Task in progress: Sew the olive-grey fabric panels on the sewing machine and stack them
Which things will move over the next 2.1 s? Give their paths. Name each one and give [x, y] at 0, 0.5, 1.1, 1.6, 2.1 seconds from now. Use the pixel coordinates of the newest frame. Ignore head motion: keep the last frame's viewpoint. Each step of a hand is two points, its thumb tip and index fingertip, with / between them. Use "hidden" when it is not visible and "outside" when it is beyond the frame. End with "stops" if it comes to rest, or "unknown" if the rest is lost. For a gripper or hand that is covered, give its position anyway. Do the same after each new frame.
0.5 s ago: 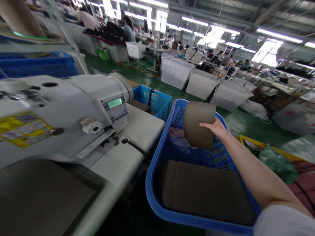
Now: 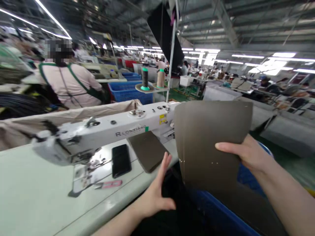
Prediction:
bundle of olive-grey fabric panels: [214, 149] [149, 183] [140, 167] [146, 150] [145, 150]
left hand: [167, 201]/[162, 158] [141, 210]/[134, 188] [130, 170]/[135, 166] unknown
right hand: [219, 142]/[219, 126] [148, 160]/[146, 152] [157, 160]/[153, 153] [164, 155]/[159, 153] [161, 137]/[153, 144]

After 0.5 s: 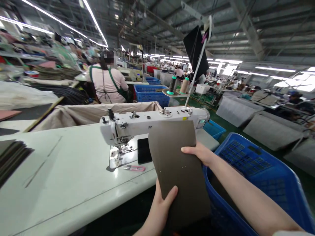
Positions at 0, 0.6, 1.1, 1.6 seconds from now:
bundle of olive-grey fabric panels: [179, 169] [167, 158] [171, 146] [170, 145]
left hand: [173, 187]/[163, 172] [163, 156]/[164, 156] unknown
right hand: [183, 150]/[177, 144] [180, 156]/[176, 150] [186, 153]/[181, 151] [185, 137]/[177, 142]

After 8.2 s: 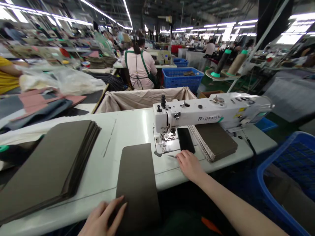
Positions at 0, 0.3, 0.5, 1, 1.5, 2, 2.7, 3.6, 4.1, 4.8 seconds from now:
olive-grey fabric panel: [138, 187] [146, 183] [150, 179] [157, 176] [157, 172] [158, 171] [158, 170] [158, 171] [158, 170] [157, 166]
pink thread snips: [176, 157] [167, 157] [166, 155] [168, 158] [168, 158] [168, 158] [168, 158] [172, 158] [172, 161] [171, 161]
left hand: [127, 205]/[125, 197] [152, 169]/[151, 154] [156, 169]/[155, 154] [162, 163]/[162, 148] [163, 160]/[163, 145] [162, 159]/[163, 145] [163, 159]/[164, 145] [163, 158]/[164, 145] [163, 156]/[164, 145] [159, 154]/[163, 147]
right hand: [179, 158]/[177, 159] [167, 158]/[167, 154] [169, 154]/[165, 148] [169, 155]/[164, 145] [170, 155]/[164, 145] [170, 155]/[164, 145] [171, 155]/[164, 145] [175, 155]/[167, 147] [172, 158]/[164, 151] [172, 157]/[164, 151]

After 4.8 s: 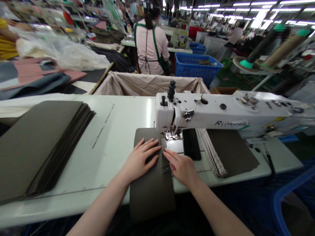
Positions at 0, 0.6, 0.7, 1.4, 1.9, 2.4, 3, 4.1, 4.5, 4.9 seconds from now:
olive-grey fabric panel: [152, 170] [151, 156] [151, 152] [149, 133] [146, 123] [146, 119] hidden [147, 119] [114, 185] [141, 180]
pink thread snips: [170, 167] [171, 168] [171, 167] [170, 167] [171, 167] [170, 167] [170, 167] [177, 164] [191, 227] [197, 206]
left hand: [156, 157]/[162, 148] [156, 156]/[162, 148] [156, 156]/[162, 148] [156, 156]/[162, 147] [156, 154]/[161, 143] [158, 154]/[160, 140] unknown
right hand: [172, 163]/[164, 153] [173, 163]/[164, 153] [173, 163]/[164, 153] [174, 164]/[164, 153] [174, 164]/[164, 153] [174, 164]/[164, 154] [174, 164]/[164, 154] [179, 165]/[168, 152] [193, 224]/[176, 203] [192, 209]/[195, 208]

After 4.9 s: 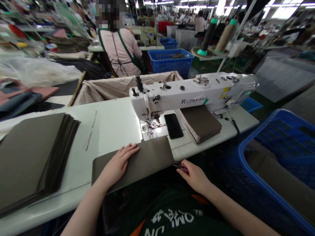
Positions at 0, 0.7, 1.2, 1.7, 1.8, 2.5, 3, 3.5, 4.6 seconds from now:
olive-grey fabric panel: [135, 163] [135, 162] [135, 161] [138, 159] [135, 160] [16, 157] [29, 161] [14, 159] [26, 160]
olive-grey fabric panel: hidden hidden hidden hidden hidden [200, 122] [200, 122] [203, 120] [132, 168]
pink thread snips: [183, 168] [185, 166] [181, 165] [185, 160] [176, 165] [186, 165] [212, 147] [211, 143] [148, 141]
left hand: [128, 159]/[138, 149] [171, 161]/[172, 162] [171, 161]/[171, 162] [141, 158]/[141, 160] [133, 157]/[127, 144] outside [18, 149]/outside [58, 155]/[37, 143] [129, 165]/[131, 149]
right hand: [179, 171]/[182, 170] [182, 168]/[185, 169] [179, 166]/[182, 168] [182, 162]/[181, 159] [177, 168]/[172, 155] [186, 166]/[179, 155] [206, 143]/[204, 129] [211, 138]/[202, 130] [150, 139]/[144, 131]

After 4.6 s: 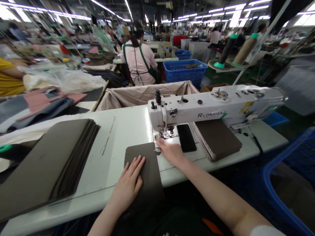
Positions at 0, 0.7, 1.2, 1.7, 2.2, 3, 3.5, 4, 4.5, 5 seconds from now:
olive-grey fabric panel: [143, 180] [155, 171] [155, 171] [155, 171] [155, 170] [154, 164] [152, 154] [150, 143] [146, 132] [144, 125]
left hand: [140, 176]/[144, 159] [161, 159]/[161, 143] [161, 158]/[160, 143] [161, 158]/[161, 143] [160, 156]/[161, 142] [157, 155]/[160, 145] [156, 154]/[159, 145] [155, 153]/[159, 144] [155, 152]/[159, 144] [156, 151]/[158, 141]

